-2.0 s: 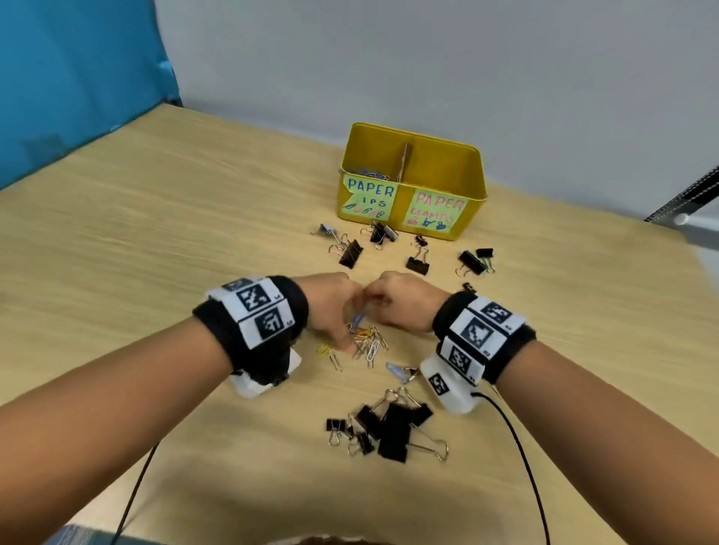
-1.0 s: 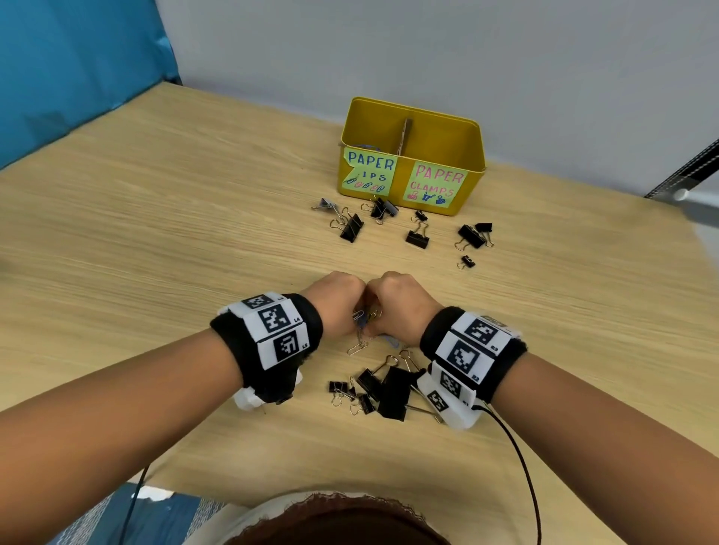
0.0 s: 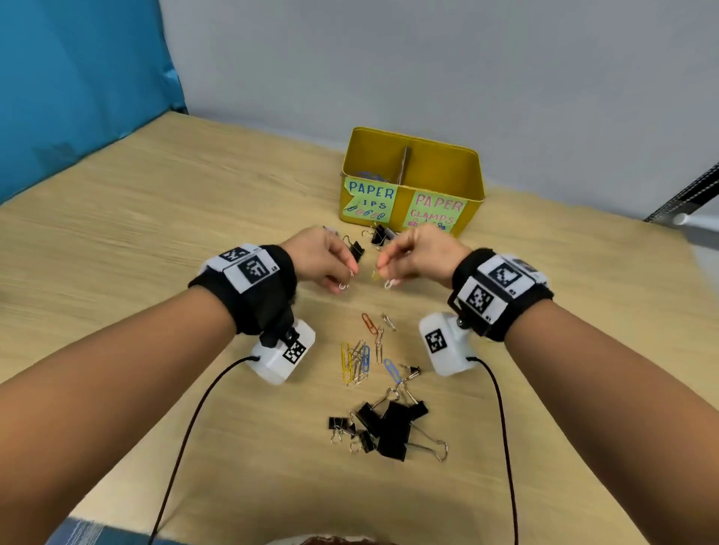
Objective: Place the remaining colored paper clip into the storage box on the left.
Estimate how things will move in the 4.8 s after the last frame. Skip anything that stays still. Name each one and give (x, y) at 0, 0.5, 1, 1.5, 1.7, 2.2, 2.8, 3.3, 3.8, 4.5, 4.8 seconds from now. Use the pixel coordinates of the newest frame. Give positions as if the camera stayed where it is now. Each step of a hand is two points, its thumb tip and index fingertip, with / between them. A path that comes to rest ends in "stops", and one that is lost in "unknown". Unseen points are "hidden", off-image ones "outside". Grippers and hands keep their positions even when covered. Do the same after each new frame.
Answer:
bunch of colored paper clips: (355, 361) (355, 361) (356, 360) (350, 356) (350, 347) (355, 254) hidden hidden hidden hidden hidden
light blue paper clip: (392, 371) (392, 371) (392, 371) (392, 371) (392, 371) (392, 371) (392, 371) (392, 371) (392, 371) (394, 344) (395, 332)
bunch of silver paper clips: hidden hidden hidden hidden hidden (368, 366) (368, 366) (368, 366) (368, 366) (369, 357) (360, 348)
left hand: (345, 280)/(354, 275) (367, 145)/(371, 139) (345, 362)/(382, 348) (346, 355)/(344, 349) (346, 347)/(338, 344) (343, 252)/(348, 255) (366, 155)/(362, 152) (322, 353)/(322, 346) (348, 345)/(360, 357) (355, 350)/(359, 344) (351, 346)/(361, 349)
right hand: (385, 276)/(378, 271) (387, 153)/(379, 150) (371, 334)/(379, 306) (365, 329)/(357, 325) (367, 330)/(360, 325) (384, 256)/(374, 255) (399, 162)/(384, 159) (389, 345)/(385, 340) (395, 349)/(392, 352) (386, 340)/(376, 336) (394, 323)/(389, 318)

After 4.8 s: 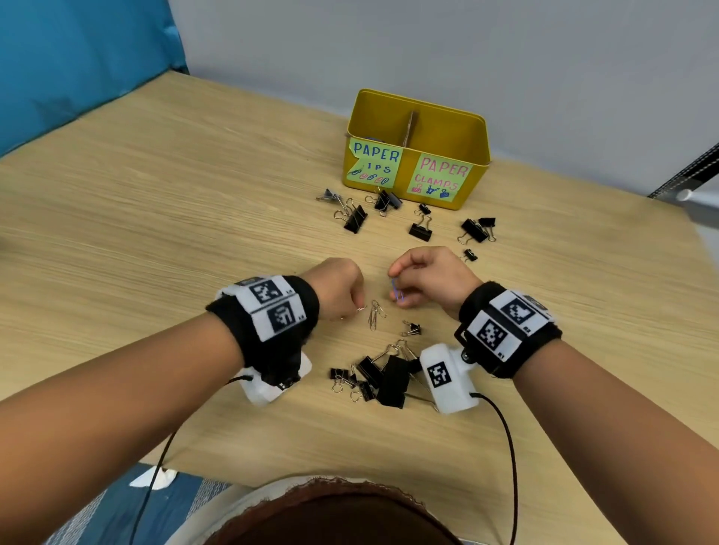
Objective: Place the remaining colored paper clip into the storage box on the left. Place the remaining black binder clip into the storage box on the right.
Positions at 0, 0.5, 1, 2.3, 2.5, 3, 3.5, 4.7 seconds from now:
light blue paper clip: (397, 292) (416, 291) hidden (426, 110) hidden hidden hidden hidden
bunch of silver paper clips: (362, 308) hidden hidden (365, 107) hidden hidden hidden hidden
silver paper clips: (375, 315) (375, 315) (373, 316) (410, 94) hidden hidden hidden hidden
black and silver binder clips: (351, 215) (351, 215) (351, 215) (351, 215) (351, 215) (351, 215) (355, 215) (367, 220)
cluster of black binder clips: (388, 200) (388, 200) (388, 200) (388, 200) (388, 200) (388, 200) (372, 200) (396, 228)
left hand: (353, 305)/(362, 309) (332, 279)/(348, 276) (359, 280)/(365, 287) (375, 85)/(383, 100) (391, 48)/(375, 98) (369, 213)/(346, 174) (352, 228)/(347, 210) (364, 222)/(359, 217)
right hand: (395, 284)/(391, 278) (399, 273)/(396, 267) (375, 305)/(387, 302) (419, 105)/(408, 97) (392, 94)/(395, 95) (393, 214)/(390, 188) (371, 214)/(371, 183) (411, 233)/(403, 222)

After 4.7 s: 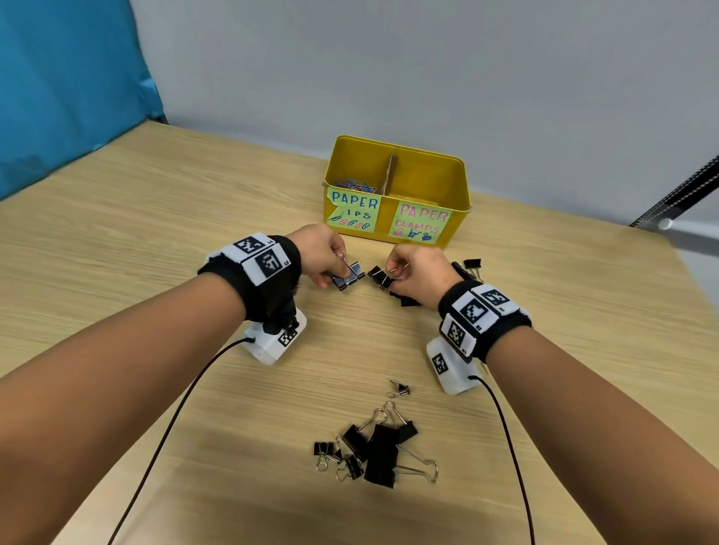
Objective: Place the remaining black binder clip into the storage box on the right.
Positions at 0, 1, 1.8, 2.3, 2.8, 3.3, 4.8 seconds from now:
medium black binder clip: (409, 301) (409, 301) (406, 285) (393, 281) (426, 163) hidden hidden
pair of black binder clips: (467, 267) (463, 265) (454, 274) (469, 247) (436, 188) hidden hidden
tiny black binder clip: (456, 304) (456, 304) (456, 304) (456, 304) (456, 304) (443, 319) (409, 375)
bunch of small black binder clips: (334, 455) (334, 455) (334, 455) (334, 455) (334, 455) (334, 455) (352, 439)
medium black binder clip: (356, 440) (356, 440) (356, 440) (356, 440) (356, 440) (356, 440) (374, 402)
left hand: (346, 273)/(340, 270) (445, 258)/(448, 240) (393, 289)/(421, 273) (386, 282)/(401, 277) (413, 165)/(440, 147) (379, 432)/(398, 364) (347, 456)/(365, 405)
right hand: (395, 281)/(387, 270) (448, 282)/(462, 243) (446, 286)/(439, 272) (464, 254)/(462, 235) (441, 164)/(447, 124) (416, 327)/(423, 313) (394, 387)/(394, 363)

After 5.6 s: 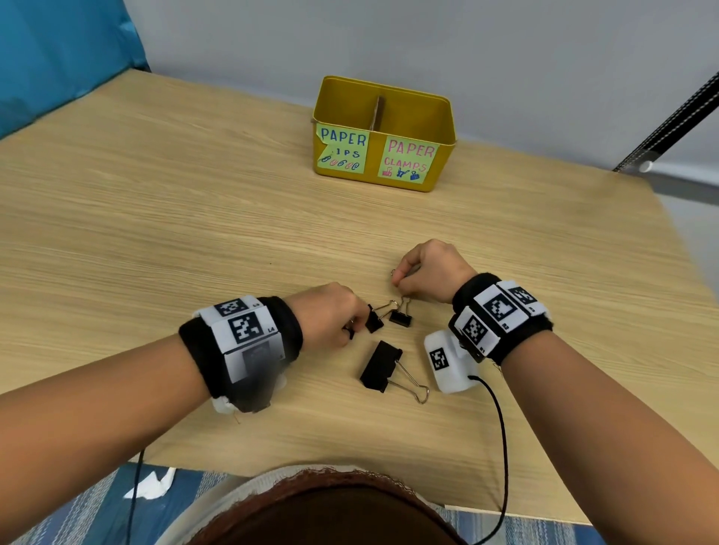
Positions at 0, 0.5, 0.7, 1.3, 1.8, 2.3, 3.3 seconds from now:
tiny black binder clip: (402, 271) (405, 258) (413, 207) hidden hidden hidden hidden
bunch of small black binder clips: (349, 329) (338, 298) (342, 248) hidden hidden hidden hidden
large black binder clip: (381, 366) (381, 366) (381, 366) (381, 366) (379, 366) (398, 331) (420, 110)
left hand: (350, 326)/(360, 324) (335, 293)/(339, 292) (342, 251)/(347, 248) (412, 142)/(416, 127) (365, 333)/(374, 304) (366, 327)/(359, 307) (406, 115)/(403, 97)
right hand: (400, 284)/(392, 282) (406, 262)/(402, 255) (414, 213)/(414, 203) (434, 137)/(420, 129) (351, 379)/(376, 309) (380, 321)/(386, 307) (409, 81)/(421, 82)

